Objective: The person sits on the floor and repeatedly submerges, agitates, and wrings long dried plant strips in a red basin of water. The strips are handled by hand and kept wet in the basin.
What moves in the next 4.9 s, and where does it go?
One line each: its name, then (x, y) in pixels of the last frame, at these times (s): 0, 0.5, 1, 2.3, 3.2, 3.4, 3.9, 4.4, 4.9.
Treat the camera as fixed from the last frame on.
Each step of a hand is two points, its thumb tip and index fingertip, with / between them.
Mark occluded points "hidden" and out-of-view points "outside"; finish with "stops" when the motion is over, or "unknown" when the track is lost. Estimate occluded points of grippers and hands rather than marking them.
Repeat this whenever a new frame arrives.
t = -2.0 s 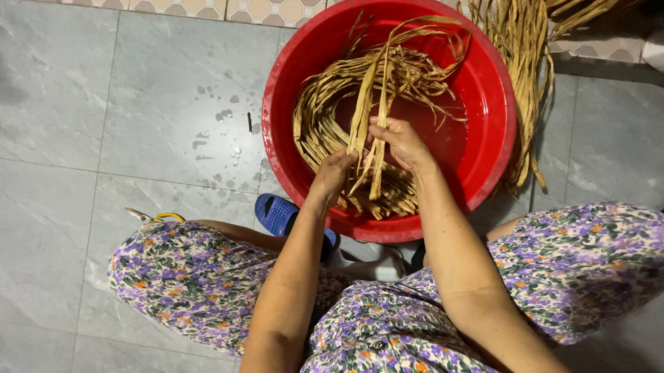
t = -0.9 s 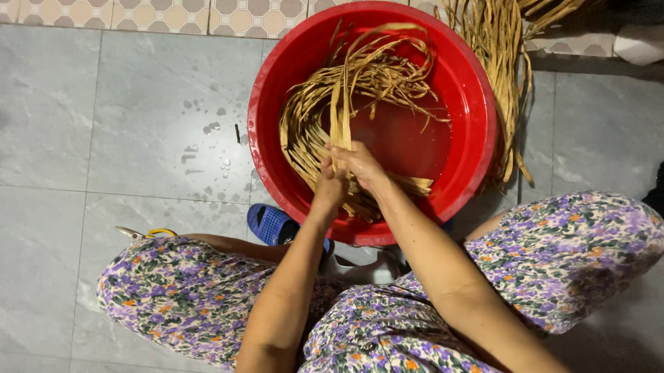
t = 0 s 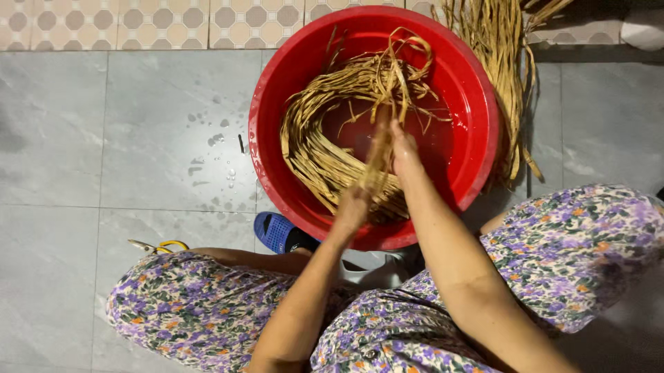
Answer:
bunch of dried plant strips: (384, 130) (388, 102) (399, 118) (587, 18) hidden hidden hidden hidden hidden
bunch of dried plant strips: hidden hidden hidden hidden (339, 147) (351, 113) (358, 110) outside (401, 89)
left hand: (367, 184)/(370, 195) (373, 179)/(373, 167) (348, 181)/(352, 178) outside (374, 185)/(365, 165) (375, 184)/(363, 164) (380, 187)/(370, 171) (378, 185)/(369, 169) (367, 169)/(366, 161)
right hand: (391, 124)/(377, 130) (380, 124)/(371, 126) (424, 144)/(421, 145) (573, 51)/(563, 54) (368, 158)/(366, 158) (385, 132)/(380, 139) (390, 128)/(386, 132) (523, 32)/(517, 29) (407, 144)/(404, 146)

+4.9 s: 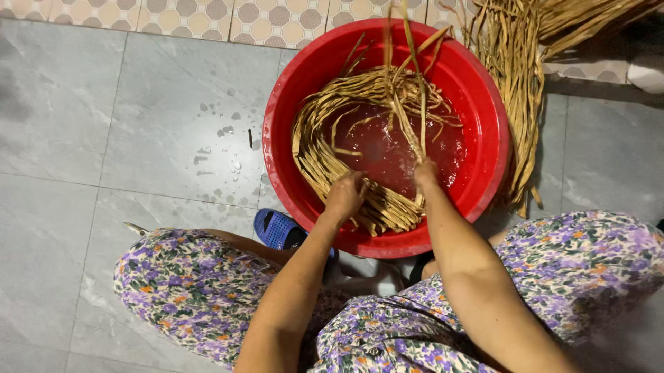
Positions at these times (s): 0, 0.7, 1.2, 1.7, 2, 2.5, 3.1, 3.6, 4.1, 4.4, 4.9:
bunch of dried plant strips: (407, 109) (381, 94) (380, 172) (390, 148) (357, 152) (390, 170) (356, 137) (386, 152) (358, 136) (348, 140) (394, 162)
left hand: (368, 183)/(367, 174) (369, 170)/(374, 166) (324, 191)/(330, 200) (366, 200)/(365, 206) (315, 178)/(321, 186) (352, 200)/(355, 211) (350, 195)/(352, 199) (338, 193)/(339, 199) (351, 179)/(355, 177) (348, 179)/(354, 183) (368, 198)/(377, 209)
right hand: (408, 161)/(405, 163) (370, 148)/(361, 152) (450, 134)/(433, 137) (385, 145)/(382, 145) (436, 128)/(413, 132) (402, 142)/(397, 139) (343, 159)/(339, 155) (408, 120)/(397, 122) (362, 144)/(352, 137) (349, 151)/(338, 152) (390, 142)/(384, 139)

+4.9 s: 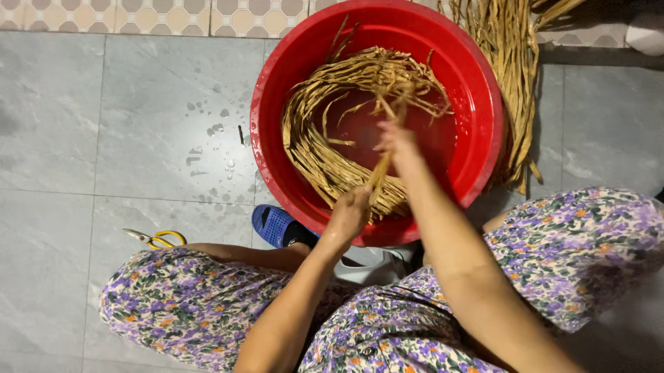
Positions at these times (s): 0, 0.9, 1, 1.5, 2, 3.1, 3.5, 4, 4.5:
bunch of dried plant strips: (389, 145) (357, 113) (371, 124) (450, 65) hidden hidden hidden hidden hidden
left hand: (364, 184)/(374, 194) (359, 187)/(358, 172) (351, 181)/(351, 170) (361, 170)/(360, 160) (351, 169)/(350, 157) (355, 186)/(354, 175) (365, 190)/(362, 171) (375, 188)/(368, 163) (362, 180)/(363, 159)
right hand: (383, 126)/(378, 122) (392, 147)/(395, 146) (400, 156)/(411, 153) (516, 52)/(529, 31) outside (368, 153)/(367, 152) (372, 150)/(372, 149) (373, 157)/(374, 155) (372, 164)/(376, 164)

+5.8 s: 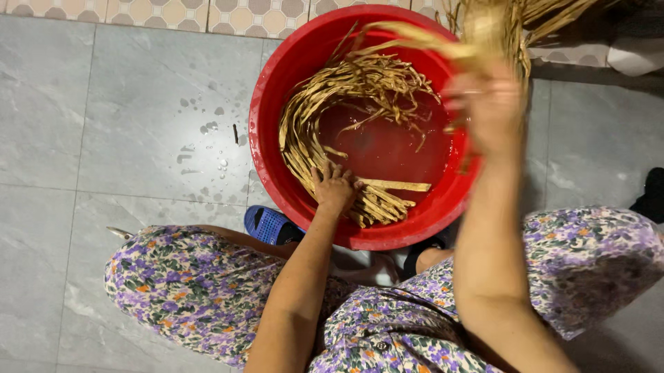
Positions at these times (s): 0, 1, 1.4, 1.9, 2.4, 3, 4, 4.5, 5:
bunch of dried plant strips: (456, 47) (364, 110) (374, 113) (342, 108) (368, 142) (359, 104) (349, 99) (378, 147) (288, 136)
left hand: (360, 181)/(349, 169) (369, 151)/(345, 119) (369, 156)/(362, 151) (325, 155)/(330, 156) (300, 157)/(306, 168) (356, 164)/(360, 167) (335, 153)/(338, 148) (322, 173)/(328, 191) (142, 189)/(172, 197)
right hand: (465, 72)/(472, 44) (358, 126)/(350, 122) (369, 119)/(357, 124) (422, 98)/(392, 107) (434, 115)/(426, 118) (341, 131)/(337, 137) (336, 131)/(324, 137) (446, 114)/(436, 108) (461, 104)/(447, 104)

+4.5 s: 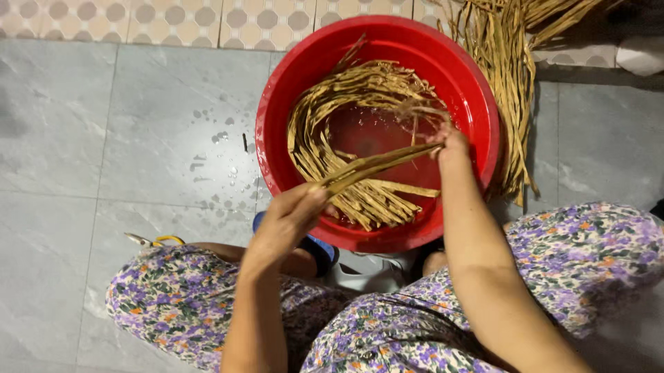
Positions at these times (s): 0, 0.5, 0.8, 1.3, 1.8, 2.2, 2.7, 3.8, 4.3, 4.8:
bunch of dried plant strips: (379, 163) (288, 154) (223, 170) (223, 96) (331, 125) (328, 128) (371, 126) (358, 127) (363, 126) (364, 131)
left hand: (318, 192)/(325, 210) (144, 213)/(173, 220) (39, 251)/(95, 248) (270, 157)/(273, 140) (358, 175)/(368, 173) (350, 175)/(356, 177) (362, 189)/(362, 181) (374, 198)/(378, 191) (350, 179)/(354, 167) (356, 182)/(365, 181)
right hand: (449, 127)/(439, 121) (464, 117)/(450, 118) (449, 126)/(443, 125) (406, 126)/(404, 126) (359, 137)/(347, 137) (332, 170)/(330, 165) (397, 158)/(399, 153) (362, 154)/(356, 158) (356, 161)/(347, 156) (356, 162)/(349, 154)

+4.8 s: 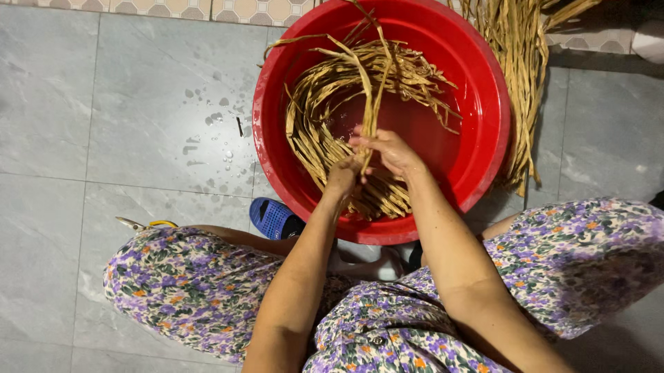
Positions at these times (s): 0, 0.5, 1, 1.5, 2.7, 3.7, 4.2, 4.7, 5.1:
bunch of dried plant strips: (371, 106) (360, 108) (310, 101) (352, 100) (340, 117) (460, 94) (518, 82) hidden hidden
left hand: (361, 161)/(370, 159) (331, 130)/(335, 126) (329, 126)/(330, 115) (352, 152)/(361, 163) (336, 135)/(355, 140) (353, 152)/(356, 145) (349, 152)/(351, 145) (356, 165)/(356, 161) (360, 175)/(358, 159)
right hand: (362, 139)/(354, 131) (359, 150)/(349, 145) (361, 139)/(351, 150) (354, 139)/(350, 135) (347, 147)/(344, 141) unknown

